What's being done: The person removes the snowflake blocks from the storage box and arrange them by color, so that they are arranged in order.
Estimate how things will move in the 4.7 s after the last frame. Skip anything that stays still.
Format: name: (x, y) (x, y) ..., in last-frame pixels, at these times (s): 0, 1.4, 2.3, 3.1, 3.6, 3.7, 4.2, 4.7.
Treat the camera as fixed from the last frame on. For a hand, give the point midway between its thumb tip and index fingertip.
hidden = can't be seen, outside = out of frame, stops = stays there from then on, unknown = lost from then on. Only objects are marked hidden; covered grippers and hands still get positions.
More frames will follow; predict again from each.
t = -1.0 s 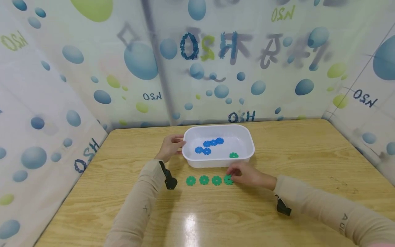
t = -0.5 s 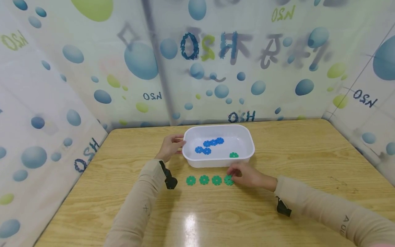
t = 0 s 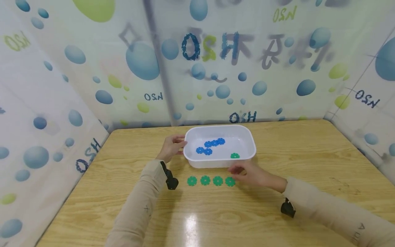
green snowflake block: (235, 156) (235, 156) (236, 156) (223, 155) (220, 155) stops
right hand: (227, 175) (223, 149) (223, 155) (220, 152) (216, 153) (216, 153) stops

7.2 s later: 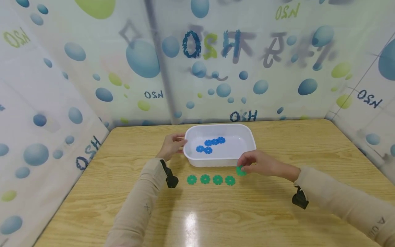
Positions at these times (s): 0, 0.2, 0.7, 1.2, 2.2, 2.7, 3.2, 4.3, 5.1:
green snowflake block: (241, 170) (242, 178) stops
right hand: (237, 168) (238, 175) (239, 176) (238, 176) (237, 174) (226, 155) (209, 144) (201, 143) (202, 152)

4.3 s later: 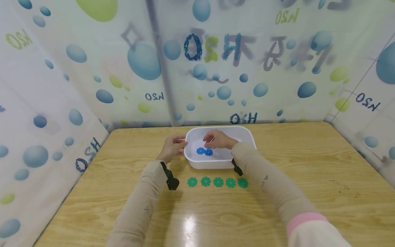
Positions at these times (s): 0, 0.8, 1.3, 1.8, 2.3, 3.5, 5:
blue snowflake block: (209, 152) (207, 152) (207, 154) (208, 153) (209, 154) (211, 159) (191, 193)
right hand: (202, 144) (203, 153) (204, 154) (206, 152) (205, 152) (208, 156) (187, 191)

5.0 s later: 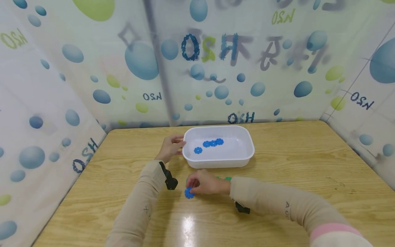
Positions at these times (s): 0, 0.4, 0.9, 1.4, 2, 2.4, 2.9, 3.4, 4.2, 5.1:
right hand: (185, 191) (185, 191) (185, 189) (189, 179) (197, 146) (196, 134) (192, 138) (189, 145) (191, 150) (194, 154)

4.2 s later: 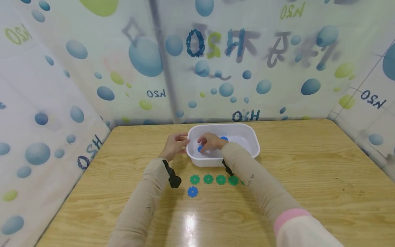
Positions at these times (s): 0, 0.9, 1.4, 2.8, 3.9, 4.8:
blue snowflake block: (201, 149) (201, 151) (201, 150) (211, 149) (212, 182) (209, 192)
right hand: (195, 148) (198, 152) (199, 150) (207, 147) (208, 179) (204, 188)

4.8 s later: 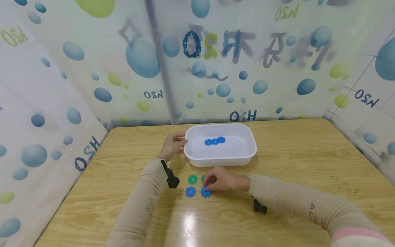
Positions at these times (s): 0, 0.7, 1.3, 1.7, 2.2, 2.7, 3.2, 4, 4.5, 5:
right hand: (202, 188) (202, 188) (202, 181) (204, 164) (208, 137) (214, 128) (213, 124) (208, 124) (205, 127) (211, 132)

